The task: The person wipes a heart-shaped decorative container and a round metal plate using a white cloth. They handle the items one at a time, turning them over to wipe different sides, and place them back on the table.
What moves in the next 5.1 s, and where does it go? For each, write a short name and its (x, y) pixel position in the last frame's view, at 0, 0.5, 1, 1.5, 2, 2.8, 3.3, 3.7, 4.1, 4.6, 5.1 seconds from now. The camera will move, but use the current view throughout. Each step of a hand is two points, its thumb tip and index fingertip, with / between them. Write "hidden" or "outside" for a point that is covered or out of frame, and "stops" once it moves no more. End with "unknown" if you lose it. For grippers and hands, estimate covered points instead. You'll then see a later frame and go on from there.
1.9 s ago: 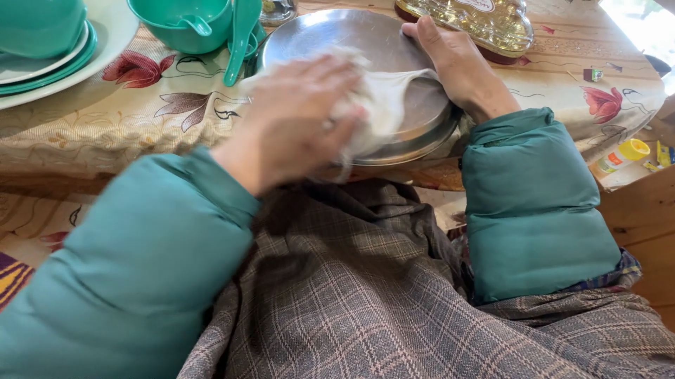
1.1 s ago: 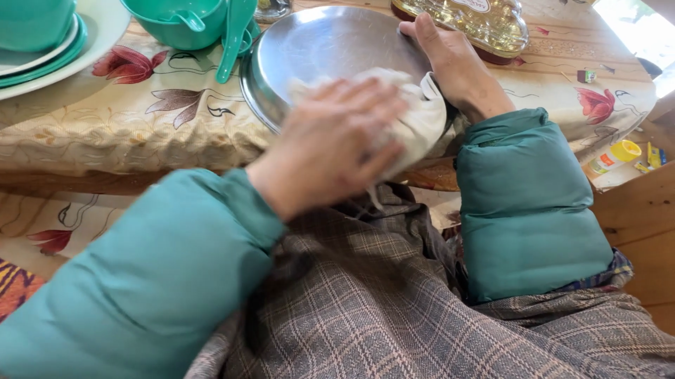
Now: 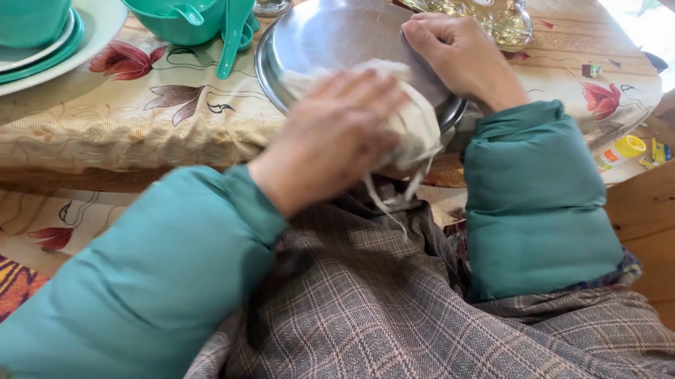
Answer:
white cloth: (401, 116) (398, 108) (393, 111) (368, 99) (337, 80) (379, 108) (377, 105) (370, 96) (319, 80) (329, 80) (342, 88)
round metal plate: (359, 69) (356, 65) (355, 61) (347, 58) (353, 59) (356, 62) (348, 61) (346, 57) (349, 57) (346, 46) (349, 50)
left hand: (401, 136)/(405, 95) (400, 141)/(412, 92) (395, 140)/(411, 89) (402, 136)/(402, 83) (373, 102)/(357, 97) (375, 105)/(378, 70) (400, 126)/(402, 85) (372, 110)/(374, 66) (316, 57)/(298, 26) (319, 58)/(309, 27) (335, 70)/(328, 43)
right hand: (405, 26)/(403, 35) (405, 31)/(404, 31) (398, 44)/(393, 31) (384, 51)/(376, 34) (390, 35)/(376, 35) (393, 42)/(393, 41) (390, 40)/(380, 39) (390, 45)/(377, 31) (383, 54)/(372, 34) (394, 43)/(390, 25) (399, 39)/(392, 27)

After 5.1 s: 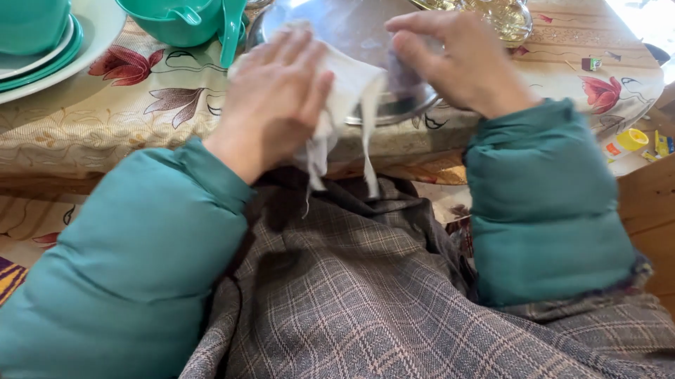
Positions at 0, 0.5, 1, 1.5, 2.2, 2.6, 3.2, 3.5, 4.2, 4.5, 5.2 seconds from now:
white cloth: (340, 89) (330, 87) (337, 92) (352, 103) (340, 84) (325, 81) (321, 76) (378, 102) (333, 88) (381, 103) (332, 89)
round metal plate: (346, 51) (362, 61) (360, 63) (351, 61) (354, 54) (364, 59) (356, 57) (352, 55) (357, 57) (358, 61) (348, 62)
left hand: (332, 71)/(325, 44) (323, 65)/(316, 50) (312, 94)/(322, 73) (342, 96)/(338, 64) (340, 82)/(327, 43) (332, 68)/(315, 33) (331, 66)/(304, 29) (404, 129)/(391, 72) (341, 77)/(325, 39) (385, 113)/(376, 63) (329, 64)/(314, 48)
right hand: (396, 39)/(389, 27) (392, 46)/(395, 37) (391, 43)/(394, 46) (390, 28)/(406, 76) (384, 45)/(370, 33) (401, 22)/(404, 43) (383, 54)/(374, 37) (385, 33)/(375, 45) (361, 38)/(366, 53) (383, 50)/(378, 34) (374, 44)/(367, 49)

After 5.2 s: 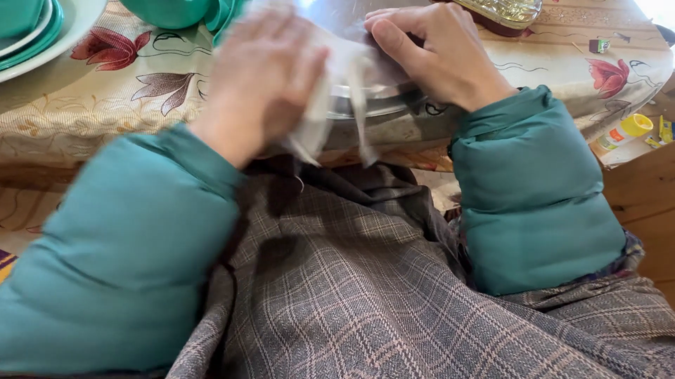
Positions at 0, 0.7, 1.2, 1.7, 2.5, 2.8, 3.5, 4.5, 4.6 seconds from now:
white cloth: (327, 74) (359, 79) (331, 71) (316, 63) (374, 87) (338, 67) (383, 88) (379, 82) (373, 84)
left hand: (323, 47)/(307, 29) (380, 95)/(355, 45) (358, 71)/(326, 21) (345, 60)/(309, 15) (421, 127)/(399, 55) (364, 74)/(333, 25) (425, 130)/(397, 55) (399, 117)/(401, 58) (371, 96)/(368, 48)
right hand: (370, 25)/(363, 30) (405, 39)/(374, 27) (397, 44)/(377, 16) (385, 30)/(376, 15) (388, 28)/(374, 26) (379, 27)/(374, 32) (385, 25)/(377, 9) (387, 29)/(379, 23) (388, 30)/(377, 22)

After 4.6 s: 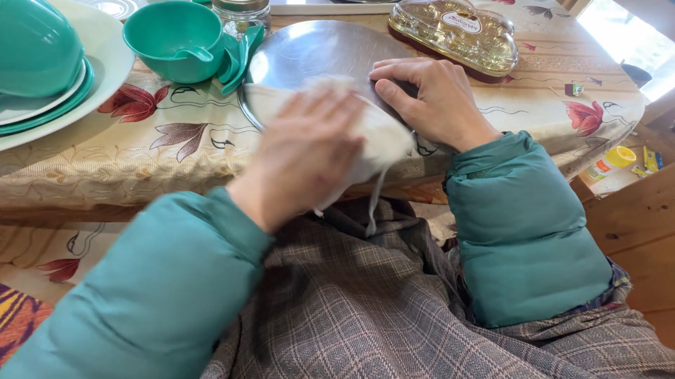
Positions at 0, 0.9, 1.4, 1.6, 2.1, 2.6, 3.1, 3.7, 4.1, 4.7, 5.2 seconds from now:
white cloth: (367, 132) (365, 127) (365, 146) (322, 115) (423, 51) (397, 72) (403, 68) (371, 85) (393, 74) (381, 82) (386, 80)
left hand: (365, 143)/(362, 101) (392, 165)/(381, 105) (368, 114)/(345, 134) (285, 48)/(307, 65) (342, 110)/(330, 69) (369, 154)/(335, 85) (359, 173)/(335, 81) stops
right hand: (379, 83)/(370, 76) (379, 81)/(372, 75) (372, 91)/(367, 76) (329, 88)/(309, 34) (403, 52)/(434, 12) (393, 73)/(386, 43) (397, 74)/(395, 40) (359, 92)/(350, 59) (383, 77)/(381, 48) (372, 86)/(367, 60) (382, 82)/(376, 57)

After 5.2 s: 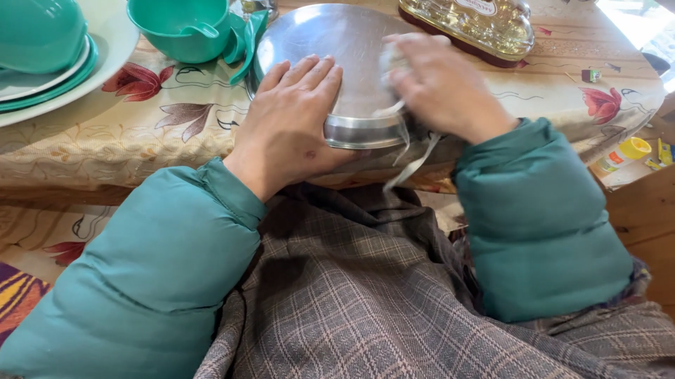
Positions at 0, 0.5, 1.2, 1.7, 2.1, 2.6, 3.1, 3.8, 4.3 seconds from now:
white cloth: (394, 65) (394, 64) (358, 78) (360, 76) (389, 69) (401, 62) (408, 58) (353, 59) (358, 55)
left hand: (364, 156)/(340, 66) (364, 155)/(340, 66) (344, 145)/(340, 75) (362, 146)/(340, 71) (360, 156)/(341, 68) (358, 155)/(340, 68) (358, 157)/(342, 66) (350, 147)/(331, 41) (370, 149)/(336, 25)
right hand: (390, 66)/(384, 41) (386, 70)/(388, 37) (335, 94)/(329, 51) (338, 95)/(330, 57) (383, 73)/(375, 55) (393, 64)/(391, 39) (401, 61)/(406, 30) (340, 91)/(339, 79) (331, 94)/(317, 72)

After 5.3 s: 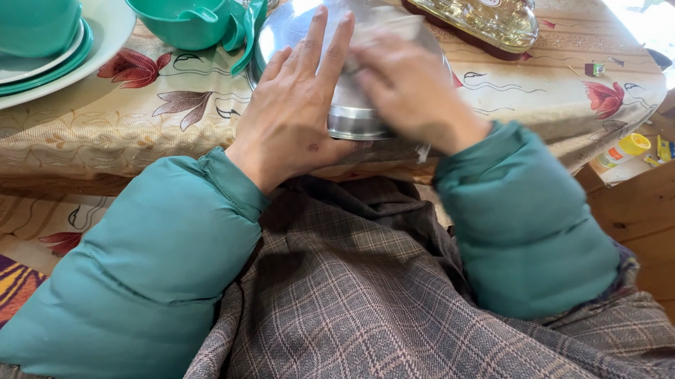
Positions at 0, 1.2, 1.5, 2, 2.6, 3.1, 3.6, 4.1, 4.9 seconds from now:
white cloth: (382, 34) (354, 47) (399, 24) (402, 25) (381, 41) (376, 59) (375, 70) (375, 89) (395, 37)
left hand: (350, 147)/(347, 18) (357, 146)/(350, 27) (368, 149)/(350, 28) (363, 149)/(350, 30) (360, 143)/(347, 37) (360, 144)/(347, 36) (362, 140)/(348, 32) (366, 145)/(349, 32) (359, 148)/(346, 35)
right hand: (358, 74)/(345, 50) (345, 85)/(319, 69) (392, 47)/(397, 26) (396, 44)/(398, 29) (373, 68)/(357, 55) (371, 72)/(358, 74) (369, 73)/(353, 82) (365, 79)/(351, 92) (399, 55)/(394, 30)

